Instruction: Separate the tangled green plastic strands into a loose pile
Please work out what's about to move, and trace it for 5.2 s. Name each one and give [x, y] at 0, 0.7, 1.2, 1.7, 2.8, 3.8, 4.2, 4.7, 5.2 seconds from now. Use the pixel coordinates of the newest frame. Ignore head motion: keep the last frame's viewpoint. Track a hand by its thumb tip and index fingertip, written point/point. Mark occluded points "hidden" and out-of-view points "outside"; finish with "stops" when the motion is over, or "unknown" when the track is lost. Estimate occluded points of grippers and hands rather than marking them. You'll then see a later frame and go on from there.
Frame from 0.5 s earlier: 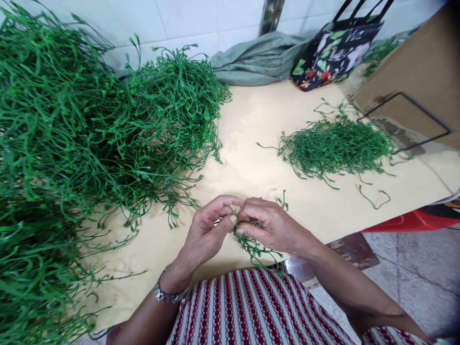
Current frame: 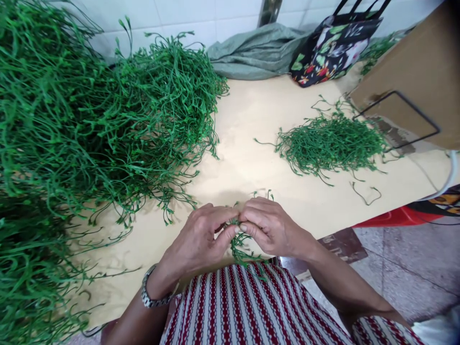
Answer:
tangled sprig of green plastic strands: [245, 241] [247, 249] [253, 235] [247, 231] [224, 226] [227, 232] [219, 233] [241, 231] [233, 223]
left hand: [236, 227]/[239, 228] [250, 238]/[221, 252] [239, 225]/[237, 235] [226, 239]/[238, 241] [217, 222]/[221, 222] [209, 204]/[211, 204] [204, 209]/[203, 198] [234, 220]/[242, 218] [223, 212]/[232, 213]
right hand: [243, 225]/[244, 230] [242, 235]/[252, 242] [370, 132]/[362, 137] [323, 146]/[314, 140] [234, 218]/[238, 223] [245, 218]/[240, 219] [247, 216]/[239, 218] [246, 220]/[243, 225] [250, 226]/[246, 219]

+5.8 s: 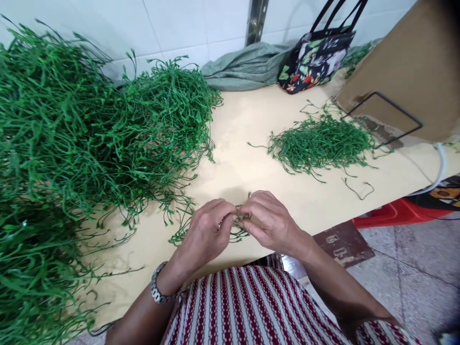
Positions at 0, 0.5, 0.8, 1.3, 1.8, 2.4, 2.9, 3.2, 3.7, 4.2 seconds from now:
tangled sprig of green plastic strands: [235, 225] [231, 226] [231, 229] [232, 241] [231, 231] [222, 220] [231, 214] [231, 202] [229, 216] [226, 216]
small tuft of green plastic strands: hidden hidden hidden hidden [263, 216] [253, 217] hidden hidden hidden hidden
left hand: [233, 215]/[239, 220] [235, 216]/[242, 220] [238, 217]/[242, 222] [239, 232]/[228, 250] [240, 227]/[241, 233] [232, 218]/[236, 224] [229, 205]/[235, 203] [228, 193]/[232, 193] [232, 199]/[233, 198] [232, 211]/[237, 208]
right hand: [241, 221]/[240, 217] [244, 217]/[239, 212] [244, 217]/[236, 212] [246, 229]/[253, 239] [248, 212]/[244, 223] [244, 217]/[240, 223] [303, 137]/[303, 134] [306, 140]/[304, 134] [235, 205]/[236, 205] [237, 212]/[237, 213]

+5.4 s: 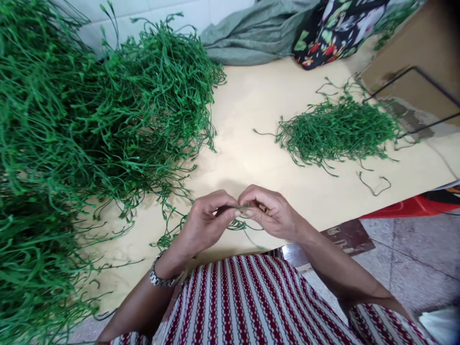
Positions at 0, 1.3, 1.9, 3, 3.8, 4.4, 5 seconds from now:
tangled sprig of green plastic strands: [231, 222] [225, 225] [218, 212] [225, 231] [227, 227] [226, 229] [221, 226]
small tuft of green plastic strands: [247, 213] [266, 209] hidden hidden hidden hidden hidden
left hand: [240, 212]/[241, 216] [229, 207]/[226, 214] [224, 200]/[227, 199] [244, 222]/[241, 225] [239, 222]/[243, 227] [239, 222]/[232, 236] [226, 202]/[237, 199]
right hand: [245, 212]/[244, 210] [257, 203]/[254, 206] [309, 132]/[316, 119] [241, 216]/[235, 211] [251, 206]/[247, 212] [239, 224]/[246, 231] [321, 143]/[314, 146]

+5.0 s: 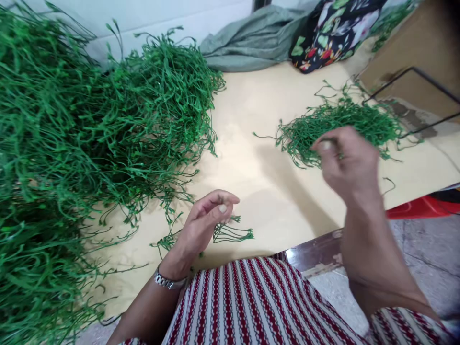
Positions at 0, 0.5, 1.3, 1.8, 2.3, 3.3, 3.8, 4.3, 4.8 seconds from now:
tangled sprig of green plastic strands: [223, 230] [214, 216] [228, 217] [227, 220] [222, 224] [227, 237] [227, 235] [230, 234] [232, 256]
thin green plastic strands with buds: hidden hidden [250, 208] [248, 206] [240, 213] [252, 224] [256, 222] [253, 220] [262, 259]
left hand: [228, 206]/[238, 203] [218, 185]/[228, 183] [222, 211]/[234, 212] [224, 217]/[224, 225] [229, 220]/[229, 230] [234, 224]/[235, 231] [239, 224]/[239, 231] [240, 218]/[247, 215] [236, 246]/[240, 265]
right hand: [321, 146]/[313, 149] [329, 130]/[335, 129] [239, 211]/[237, 216] [239, 214]/[238, 222] [235, 223]/[233, 214] [239, 231]/[248, 233] [237, 231]/[248, 230] [239, 223]/[235, 220] [254, 248]/[268, 254]

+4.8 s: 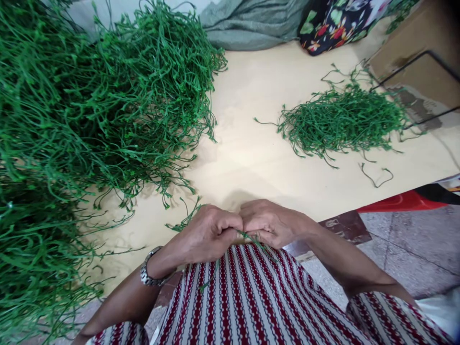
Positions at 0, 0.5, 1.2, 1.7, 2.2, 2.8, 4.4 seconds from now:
tangled sprig of green plastic strands: [229, 240] [230, 244] [219, 207] [231, 206] [232, 196] [221, 190] [233, 199]
thin green plastic strands with buds: [258, 242] [262, 246] [264, 188] [255, 183] [295, 146] hidden hidden
left hand: [233, 231]/[236, 248] [243, 239]/[245, 260] [227, 189]/[225, 194] [242, 191]/[237, 193] [233, 178]/[229, 180] [223, 164]/[223, 164] [244, 193]/[234, 189]
right hand: [251, 233]/[265, 238] [256, 236]/[272, 247] [272, 186]/[259, 188] [262, 182]/[253, 185] [301, 140]/[291, 145] [330, 118]/[327, 107] [238, 193]/[238, 192]

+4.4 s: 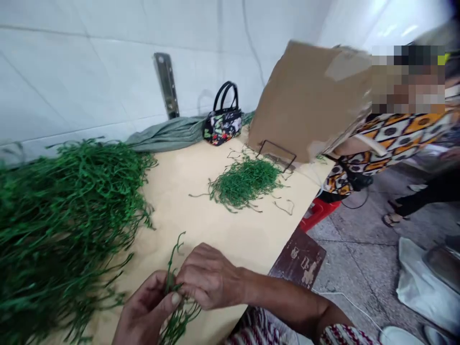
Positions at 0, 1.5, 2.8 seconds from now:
tangled sprig of green plastic strands: [176, 302] [162, 322] [174, 314]
left hand: [185, 289]/[177, 286] [176, 295]/[179, 289] [183, 294]/[177, 299]
right hand: [179, 292]/[182, 287] [177, 299]/[175, 274] [185, 295]/[185, 297]

